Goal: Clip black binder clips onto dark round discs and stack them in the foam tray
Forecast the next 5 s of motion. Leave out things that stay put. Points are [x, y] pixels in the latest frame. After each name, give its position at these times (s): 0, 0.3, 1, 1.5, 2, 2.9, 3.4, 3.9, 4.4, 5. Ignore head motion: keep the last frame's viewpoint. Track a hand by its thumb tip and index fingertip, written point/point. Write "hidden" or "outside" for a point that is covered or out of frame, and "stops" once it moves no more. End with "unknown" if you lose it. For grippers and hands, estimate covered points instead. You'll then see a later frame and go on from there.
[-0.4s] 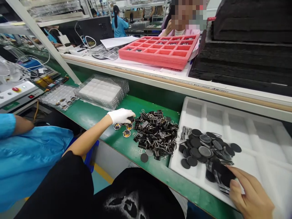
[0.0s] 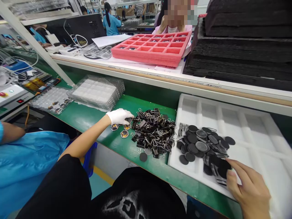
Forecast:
dark round disc: [224, 168] [208, 160] [170, 141] [180, 147] [182, 150] [181, 149] [183, 155] [188, 158] [188, 157] [194, 155]
round metal part with orange centre: hidden [126, 118] [162, 134] [177, 144] [182, 151] [180, 151] [183, 157] [188, 160] [187, 158] [194, 155]
black binder clip: hidden hidden hidden hidden hidden [160, 116] [176, 147] [178, 157] [177, 155] [203, 151]
left hand: [128, 124]/[134, 118] [128, 122]/[128, 120] [166, 135]/[165, 133] [176, 140]/[172, 140] [176, 146]/[172, 147] [160, 114]/[152, 120] [166, 151]/[157, 146] [168, 156]/[156, 152] [166, 139]/[155, 140] [163, 119]/[155, 117]
right hand: [230, 168]/[226, 158] [189, 170]/[186, 158] [173, 143]/[170, 135] [183, 151]/[179, 140] [186, 149]/[178, 144] [179, 150]/[177, 145] [179, 158]/[180, 153] [186, 161]/[181, 155] [183, 159]/[180, 152] [197, 155]/[194, 149]

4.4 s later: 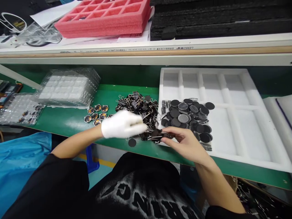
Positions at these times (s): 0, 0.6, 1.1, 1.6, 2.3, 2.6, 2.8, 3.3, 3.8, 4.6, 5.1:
dark round disc: [166, 134] [172, 132] [151, 129] [160, 146] [170, 127] [168, 121] [167, 122] [176, 129] [180, 73] [172, 72] [172, 72]
round metal part with orange centre: [166, 136] [172, 131] [151, 129] [159, 146] [170, 125] [168, 122] [167, 123] [177, 129] [180, 73] hidden hidden
black binder clip: [156, 136] [179, 125] [161, 123] [163, 143] [180, 126] [178, 121] [176, 122] [186, 128] [185, 73] [176, 71] [176, 71]
black binder clip: hidden [141, 101] [136, 105] [154, 134] [155, 125] [158, 123] [157, 125] [168, 124] [173, 73] [168, 72] [168, 72]
left hand: [144, 123]/[134, 127] [142, 102]/[134, 103] [136, 102]/[135, 108] [150, 139]/[134, 129] [149, 132]/[136, 129] [150, 130]/[140, 133] [150, 131]/[138, 132] [166, 123]/[157, 136] [177, 73]/[171, 79] [156, 83]/[154, 74] [97, 118]/[98, 113]
right hand: [162, 138]/[159, 132] [173, 131]/[172, 126] [154, 129]/[152, 117] [157, 151]/[154, 149] [167, 132]/[169, 126] [168, 120]/[169, 116] [166, 122]/[168, 118] [173, 128]/[180, 124] [192, 124]/[197, 113] [200, 111]/[197, 104] [190, 103]/[188, 96]

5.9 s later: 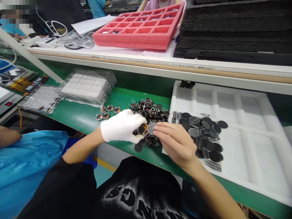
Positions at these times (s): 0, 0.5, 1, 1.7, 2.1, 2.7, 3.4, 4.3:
dark round disc: [152, 128] [166, 142] [180, 142] [163, 132] [163, 135] [169, 143] [181, 140] [187, 131]
round metal part with orange centre: [143, 129] [165, 143] [181, 143] [163, 133] [163, 136] [168, 144] [180, 141] [188, 130]
black binder clip: hidden hidden hidden [147, 119] [153, 119] [159, 136] [164, 142] [199, 123]
left hand: [141, 131]/[141, 123] [163, 140]/[162, 131] [151, 107]/[147, 108] [151, 124]/[160, 106] [154, 119]/[157, 116] [157, 141]/[143, 134] [156, 144]/[143, 139] [150, 96]/[140, 98]
right hand: [162, 136]/[154, 134] [167, 140]/[164, 131] [180, 141]/[176, 135] [163, 135]/[160, 128] [163, 137]/[160, 134] [169, 145]/[162, 146] [180, 142]/[172, 134] [190, 133]/[186, 123]

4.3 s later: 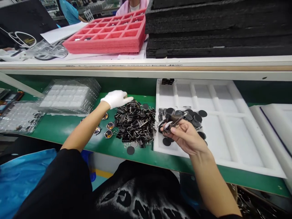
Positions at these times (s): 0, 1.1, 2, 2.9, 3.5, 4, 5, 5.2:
dark round disc: [168, 127] [162, 121] [165, 124] [161, 129] [174, 125] [180, 107] [167, 85] [167, 85]
round metal part with orange centre: [167, 127] [162, 122] [165, 126] [161, 128] [173, 124] [179, 107] hidden hidden
black binder clip: [176, 118] [170, 116] [173, 120] [170, 125] [182, 128] [188, 108] [172, 85] [172, 85]
black binder clip: hidden [137, 111] [156, 129] [156, 135] [165, 123] [173, 104] [164, 85] [164, 85]
left hand: [133, 99]/[124, 102] [138, 111]/[137, 113] [148, 135]/[137, 136] [149, 141]/[137, 141] [168, 126]/[160, 130] [175, 108]/[166, 108] [135, 97]/[134, 93] [109, 119]/[109, 116]
right hand: [170, 129]/[167, 120] [162, 121]/[161, 114] [163, 123]/[166, 119] [161, 130]/[164, 127] [180, 137]/[177, 116] [181, 109]/[180, 103] [190, 106]/[188, 107] [192, 105]/[189, 105]

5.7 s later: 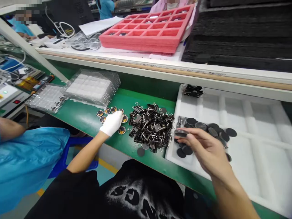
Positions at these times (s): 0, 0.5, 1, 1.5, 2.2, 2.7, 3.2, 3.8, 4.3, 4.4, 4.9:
dark round disc: [181, 133] [161, 136] [170, 145] [181, 147] [182, 157] [184, 163] [195, 137] [194, 140] [193, 140] [193, 143] [188, 147]
round metal part with orange centre: [120, 113] [155, 128] [169, 146] [181, 149] [181, 158] [183, 163] [194, 138] [193, 141] [192, 139] [192, 143] [187, 146]
black binder clip: hidden hidden hidden [169, 117] [181, 144] [180, 150] [183, 140] [183, 141] [189, 149] [189, 151] [187, 155]
left hand: [123, 115]/[121, 116] [150, 125]/[151, 119] [168, 148]/[172, 137] [171, 119]/[164, 115] [168, 144]/[154, 140] [165, 151]/[153, 147] [171, 144]/[161, 146] [169, 146]/[163, 148] [164, 109]/[158, 107] [164, 108]/[158, 108] [172, 132]/[168, 134]
right hand: [185, 135]/[181, 130] [166, 142]/[164, 138] [173, 142]/[173, 138] [184, 148]/[181, 143] [182, 157]/[181, 153] [186, 162]/[182, 159] [200, 137]/[195, 142] [198, 139]/[192, 143] [198, 139]/[188, 138] [195, 142]/[187, 140] [186, 147]/[180, 140]

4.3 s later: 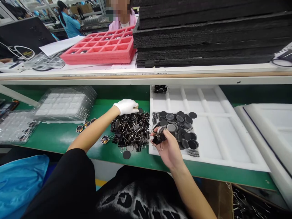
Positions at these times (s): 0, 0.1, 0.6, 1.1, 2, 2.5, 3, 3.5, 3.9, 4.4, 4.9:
dark round disc: [161, 131] [161, 133] [154, 138] [158, 146] [162, 146] [162, 136] [168, 135] [162, 91] [160, 93] stops
round metal part with orange centre: [160, 131] [161, 134] [154, 138] [157, 145] [162, 146] [165, 140] [168, 134] [162, 92] [160, 93] hidden hidden
black binder clip: [158, 139] [158, 141] [152, 145] [156, 153] [168, 148] [172, 141] [176, 134] [167, 91] [164, 92] stops
black binder clip: hidden hidden [147, 131] [149, 139] [153, 147] [157, 137] [161, 133] [158, 91] [157, 93] stops
left hand: [138, 111]/[135, 110] [138, 110]/[134, 111] [141, 129]/[139, 132] [146, 144]/[135, 142] [150, 153]/[139, 150] [157, 132]/[149, 149] [161, 138]/[153, 140] [157, 98]/[154, 95] [157, 95]/[153, 92] [117, 108]/[117, 103] [108, 146]/[106, 137]
right hand: [163, 129]/[158, 130] [162, 132]/[157, 132] [152, 139]/[148, 134] [158, 146]/[153, 142] [161, 150]/[158, 149] [165, 141]/[161, 136] [166, 139]/[166, 132] [172, 96]/[170, 96] [169, 95]/[167, 96] [172, 103]/[173, 98] [171, 123]/[168, 118]

